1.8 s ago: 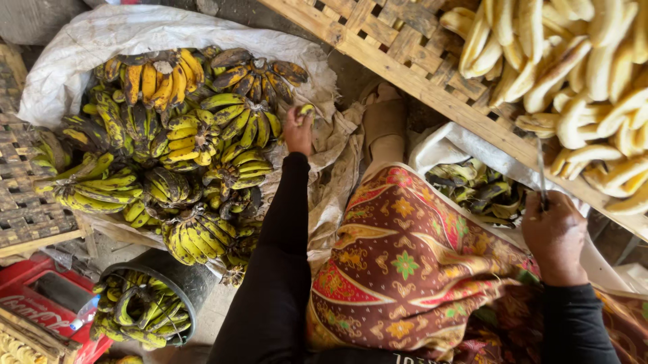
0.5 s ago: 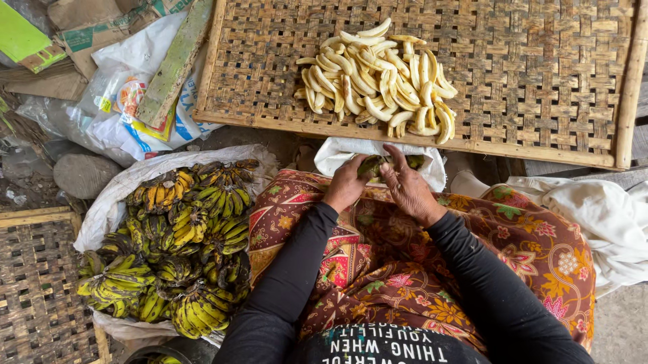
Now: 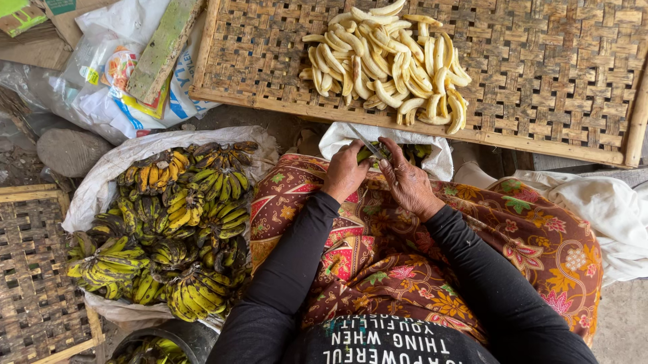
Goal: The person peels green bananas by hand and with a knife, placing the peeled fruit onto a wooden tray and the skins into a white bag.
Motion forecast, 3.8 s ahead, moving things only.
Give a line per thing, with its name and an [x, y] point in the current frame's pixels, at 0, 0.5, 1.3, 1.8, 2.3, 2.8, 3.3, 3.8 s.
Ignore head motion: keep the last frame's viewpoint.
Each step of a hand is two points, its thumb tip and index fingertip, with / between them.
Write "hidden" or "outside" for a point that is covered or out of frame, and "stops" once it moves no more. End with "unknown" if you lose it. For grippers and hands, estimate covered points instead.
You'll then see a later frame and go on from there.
black-handled knife: [369, 145] [367, 138] [393, 162] [388, 159] [391, 148] [395, 136] [401, 143] [427, 122]
dark-spotted green banana: [366, 154] [367, 153] [370, 148] [339, 139] [359, 147] [363, 145] [360, 149] [359, 157]
left hand: [368, 159]/[365, 145] [368, 163]/[365, 142] [375, 156]/[374, 139] [337, 131]/[335, 125] [351, 140]/[352, 131] [369, 159]/[364, 137] [370, 159]/[364, 139] [359, 165]/[371, 137]
right hand: [382, 163]/[383, 138] [378, 156]/[383, 139] [391, 145]/[389, 155] [380, 154]/[375, 149] [374, 151]/[374, 148] [381, 146]/[381, 149] [387, 146]/[387, 149] [407, 131]/[404, 135]

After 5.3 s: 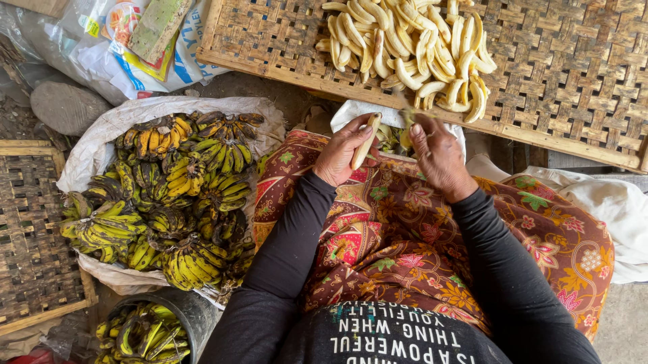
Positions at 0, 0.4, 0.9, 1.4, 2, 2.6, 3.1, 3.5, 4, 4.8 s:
black-handled knife: [409, 116] [376, 125] [379, 122] [383, 140] [388, 158] [384, 153] [378, 135] [376, 128] [398, 128] [423, 127]
dark-spotted green banana: [366, 141] [364, 153] [364, 154] [368, 142] [362, 116] [368, 125] [375, 130] [379, 135] [375, 138] [339, 28]
left hand: [366, 127]/[378, 117] [373, 136]/[381, 122] [375, 136]/[383, 120] [371, 128]/[383, 116] [361, 108]/[364, 96] [367, 117]/[370, 108] [356, 105]/[366, 92] [364, 113]/[376, 108] [360, 115]/[373, 115] [331, 20]/[332, 19]
right hand: [414, 129]/[417, 118] [390, 144]/[388, 115] [396, 143]/[391, 117] [417, 137]/[417, 133] [380, 165]/[382, 169] [376, 160]/[377, 163] [375, 155]/[377, 156] [377, 152]/[375, 146] [377, 154]/[378, 143] [423, 136]/[429, 143]

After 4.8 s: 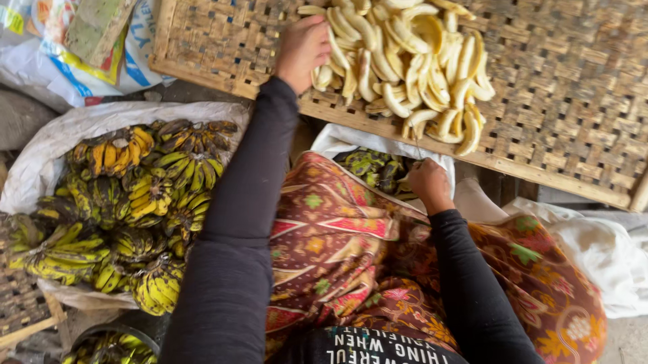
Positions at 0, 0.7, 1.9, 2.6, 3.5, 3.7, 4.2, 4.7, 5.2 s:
black-handled knife: [418, 154] [408, 164] [420, 216] [435, 215] [375, 219] [372, 224] [434, 227] [486, 230] [434, 191]
small green banana: [242, 180] [241, 171] [426, 259] [407, 256] [373, 250] [370, 242] [391, 261] [395, 267] [398, 251]
left hand: [325, 39]/[325, 36] [245, 175]/[234, 174] [392, 222]/[400, 203] [391, 205]/[392, 192] [363, 191]/[352, 180] [361, 189]/[355, 179] [376, 207]/[384, 196] [384, 211]/[395, 195] [380, 196]/[389, 174]
right hand: [417, 164]/[423, 170] [405, 180]/[412, 185] [434, 247]/[441, 218] [439, 196]/[429, 197] [395, 245]/[392, 207] [393, 247]/[388, 217] [444, 202]/[436, 176] [489, 168]/[489, 144] [420, 197]/[420, 176]

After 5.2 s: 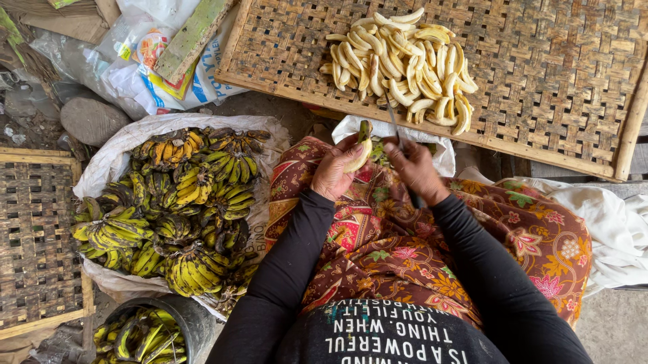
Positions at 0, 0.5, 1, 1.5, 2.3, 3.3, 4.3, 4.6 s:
black-handled knife: [401, 148] [391, 148] [392, 144] [399, 148] hidden [409, 141] [364, 169] [361, 161]
left hand: [357, 147]/[365, 134] [357, 144]/[367, 138] [355, 144]/[368, 141] [368, 155]/[364, 135] [349, 143]/[365, 140] [343, 135]/[366, 137] [347, 141]/[350, 126] [352, 144]/[358, 133]
right hand: [389, 149]/[390, 140] [373, 157]/[374, 148] [376, 160]/[374, 153] [383, 155]/[382, 154] [409, 137]/[414, 124] [387, 158]/[387, 159] [362, 181]/[364, 182] [362, 180]/[359, 176]

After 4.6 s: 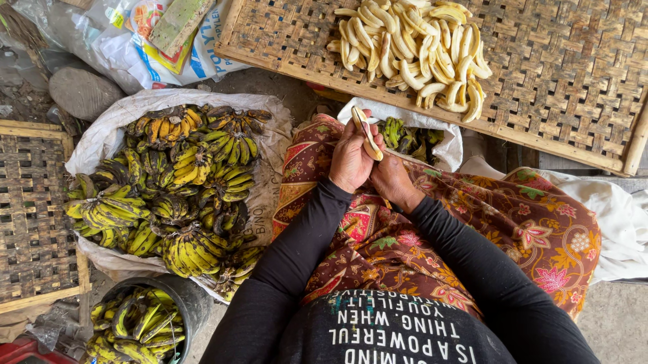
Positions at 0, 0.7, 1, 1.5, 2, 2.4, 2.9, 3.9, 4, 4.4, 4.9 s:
black-handled knife: [370, 142] [393, 136] [401, 134] [414, 131] [423, 120] [410, 141] [403, 145] [394, 152] stops
small green banana: [367, 133] [376, 149] [378, 148] [390, 130] [373, 38] hidden hidden hidden hidden hidden hidden
bunch of green bananas: [233, 183] [233, 183] [233, 183] [233, 183] [233, 183] [233, 183] [233, 183] [227, 191] [232, 190] [231, 198] [231, 164]
left hand: [361, 124]/[369, 112] [359, 123]/[372, 125] [357, 122]/[374, 125] [397, 127]/[394, 126] [373, 39]/[372, 30] [268, 175]/[263, 174] [230, 158]/[213, 148] [247, 213]/[242, 214] [257, 214]/[251, 215] [230, 215]/[238, 226] [244, 193]/[230, 188]
right hand: [369, 162]/[367, 157] [370, 170]/[371, 160] [375, 163]/[379, 157] [421, 143]/[432, 136] [429, 144]/[435, 146] [413, 152]/[420, 154] [406, 155]/[413, 160] [401, 162]/[406, 163] stops

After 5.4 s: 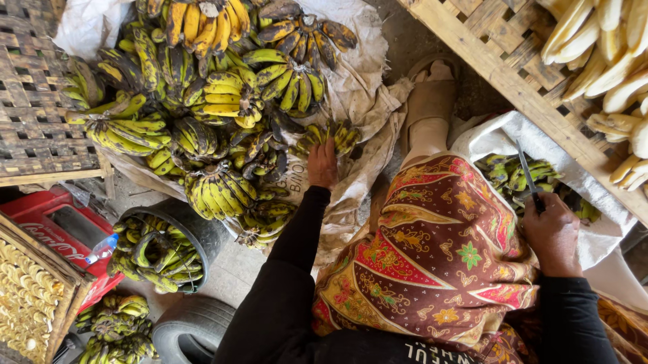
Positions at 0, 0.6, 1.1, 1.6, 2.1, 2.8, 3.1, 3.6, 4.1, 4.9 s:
black-handled knife: [530, 178] [525, 181] [524, 180] [531, 176] [536, 170] outside outside outside outside outside
yellow-green banana: hidden hidden hidden [273, 143] [274, 153] [567, 192] outside outside outside [594, 174]
left hand: [331, 155]/[329, 139] [347, 167]/[337, 148] [317, 157]/[305, 137] [281, 147]/[271, 140] [267, 134]/[271, 145] [548, 221]/[558, 183] outside [623, 250]/outside outside [607, 179]/[633, 135]
right hand: [529, 197]/[537, 200] [524, 198]/[530, 201] [524, 198]/[531, 199] [528, 195]/[536, 196] [532, 192]/[541, 193] outside outside outside outside outside

